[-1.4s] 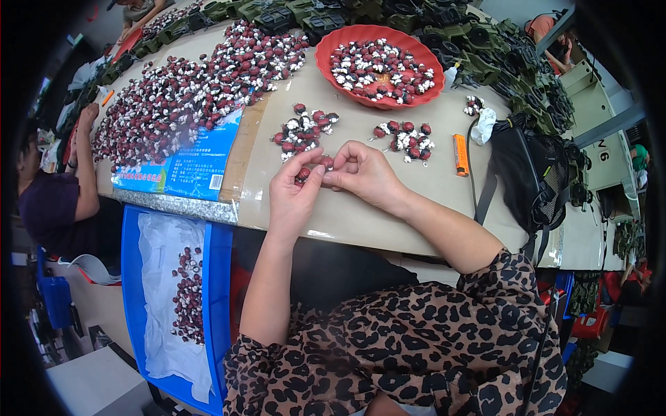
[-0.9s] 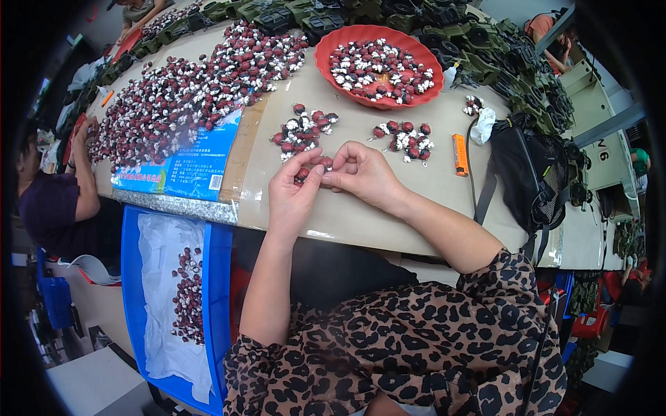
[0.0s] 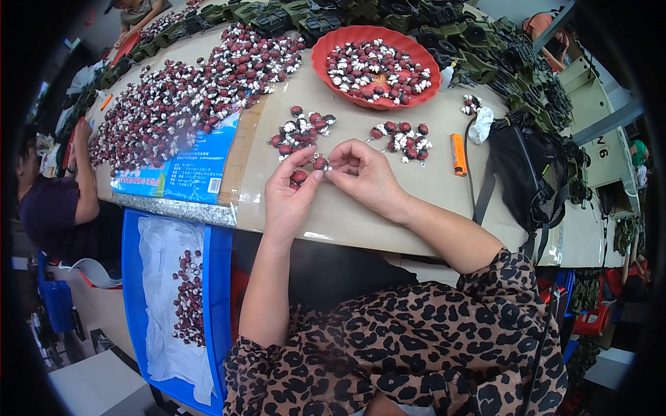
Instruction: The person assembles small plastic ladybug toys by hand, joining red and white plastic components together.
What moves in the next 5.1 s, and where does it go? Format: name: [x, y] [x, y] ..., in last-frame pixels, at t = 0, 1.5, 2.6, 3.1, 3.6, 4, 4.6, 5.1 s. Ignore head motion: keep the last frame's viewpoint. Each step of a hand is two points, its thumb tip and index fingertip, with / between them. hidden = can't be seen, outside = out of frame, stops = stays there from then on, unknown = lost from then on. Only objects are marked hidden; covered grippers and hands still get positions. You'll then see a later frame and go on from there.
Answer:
bunch of red and white toys: [298, 178] [259, 162] [300, 184] [299, 187] [300, 187] [302, 187] [301, 187] [289, 187]
red and white ladybug toy: [321, 164] [258, 153] hidden hidden hidden hidden hidden hidden
red and white ladybug toy: hidden [317, 167] [328, 168] [327, 170] [329, 174] [331, 174] [327, 169] [312, 171]
left hand: [323, 175]/[316, 150] [239, 147]/[251, 141] [321, 174]/[323, 163] [323, 176]/[323, 164] [320, 173]/[324, 165] [322, 174]/[326, 166] [327, 179]/[324, 162] [314, 177]/[314, 157]
right hand: [329, 175]/[332, 161] [339, 165]/[337, 150] [339, 171]/[333, 167] [341, 167]/[334, 171] [337, 178]/[330, 173] [337, 179]/[330, 175] [339, 175]/[338, 169] [341, 170]/[341, 167]

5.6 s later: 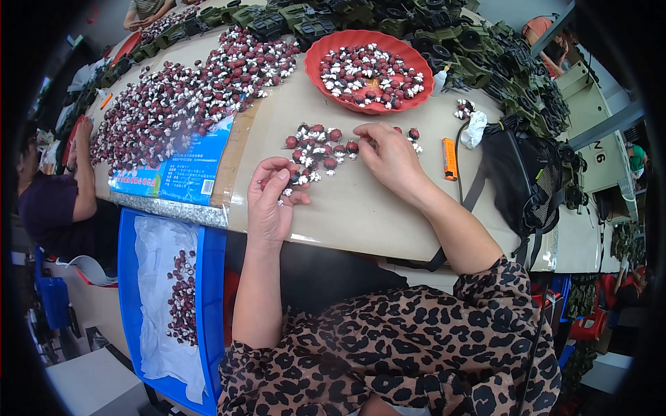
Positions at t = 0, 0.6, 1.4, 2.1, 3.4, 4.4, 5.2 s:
bunch of red and white toys: [277, 189] [283, 187] [297, 192] [297, 192] hidden hidden hidden
red and white ladybug toy: [330, 162] [330, 162] [325, 174] [321, 173] hidden hidden hidden
red and white ladybug toy: hidden hidden hidden hidden [343, 157] [327, 171] [326, 168]
left hand: [284, 172]/[286, 161] [306, 177]/[307, 159] [322, 181]/[320, 164] [323, 181]/[321, 164] [156, 301]/[165, 302] [323, 173]/[324, 156] [325, 177]/[321, 155]
right hand: [363, 148]/[362, 135] [348, 156]/[345, 145] unknown

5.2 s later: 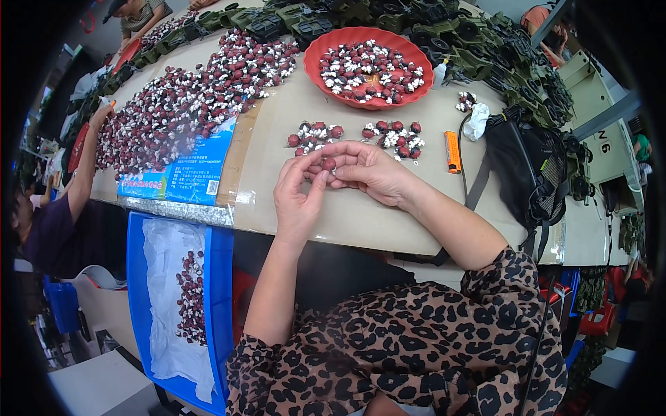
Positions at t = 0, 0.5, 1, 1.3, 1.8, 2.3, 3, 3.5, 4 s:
red and white ladybug toy: [328, 165] [326, 167] [293, 171] [287, 171] [294, 183] [299, 186] hidden hidden [278, 195]
red and white ladybug toy: hidden hidden [324, 167] [327, 165] [331, 164] [327, 167] [325, 167] [324, 168] [274, 186]
left hand: [328, 175]/[322, 153] [329, 177]/[320, 153] [290, 171]/[287, 150] [283, 173]/[290, 169] [313, 171]/[314, 163] [325, 175]/[323, 159] [323, 174]/[324, 157] [325, 173]/[326, 160] [253, 167]/[274, 166]
right hand: [338, 172]/[325, 156] [339, 169]/[333, 157] [347, 152]/[345, 145] [330, 177]/[330, 160] [337, 179]/[331, 154] [334, 180]/[330, 158] [338, 161]/[325, 163] [338, 163]/[324, 168] [321, 182]/[313, 163]

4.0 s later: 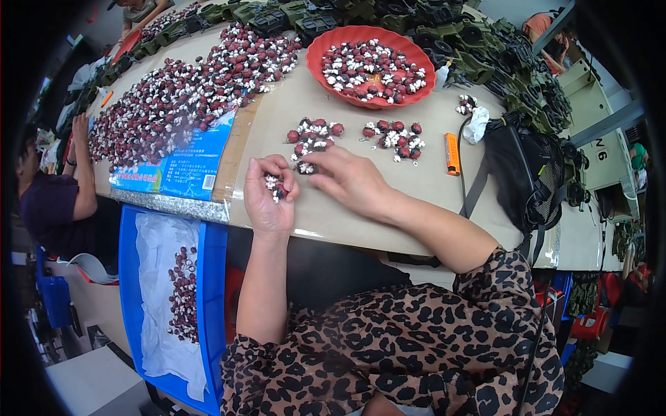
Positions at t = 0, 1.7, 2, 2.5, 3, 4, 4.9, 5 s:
red and white ladybug toy: [277, 191] hidden hidden hidden hidden [281, 191] [293, 185] [293, 185]
red and white ladybug toy: [273, 182] hidden hidden hidden hidden [276, 181] [299, 176] [299, 176]
red and white ladybug toy: [306, 167] [321, 171] [319, 166] [320, 166] [320, 164] [282, 170] hidden hidden
left hand: [252, 162]/[274, 161] [312, 169]/[320, 164] [311, 164]/[319, 159] [311, 162]/[320, 158] [311, 164]/[318, 155] [266, 158]/[280, 155] [318, 174]/[317, 159] [317, 175]/[317, 158]
right hand: [320, 179]/[313, 159] [325, 183]/[326, 178] [325, 178]/[326, 176] [324, 177]/[329, 176] [326, 174]/[332, 170] [333, 157]/[335, 148] [333, 170]/[328, 164] [333, 170]/[327, 165]

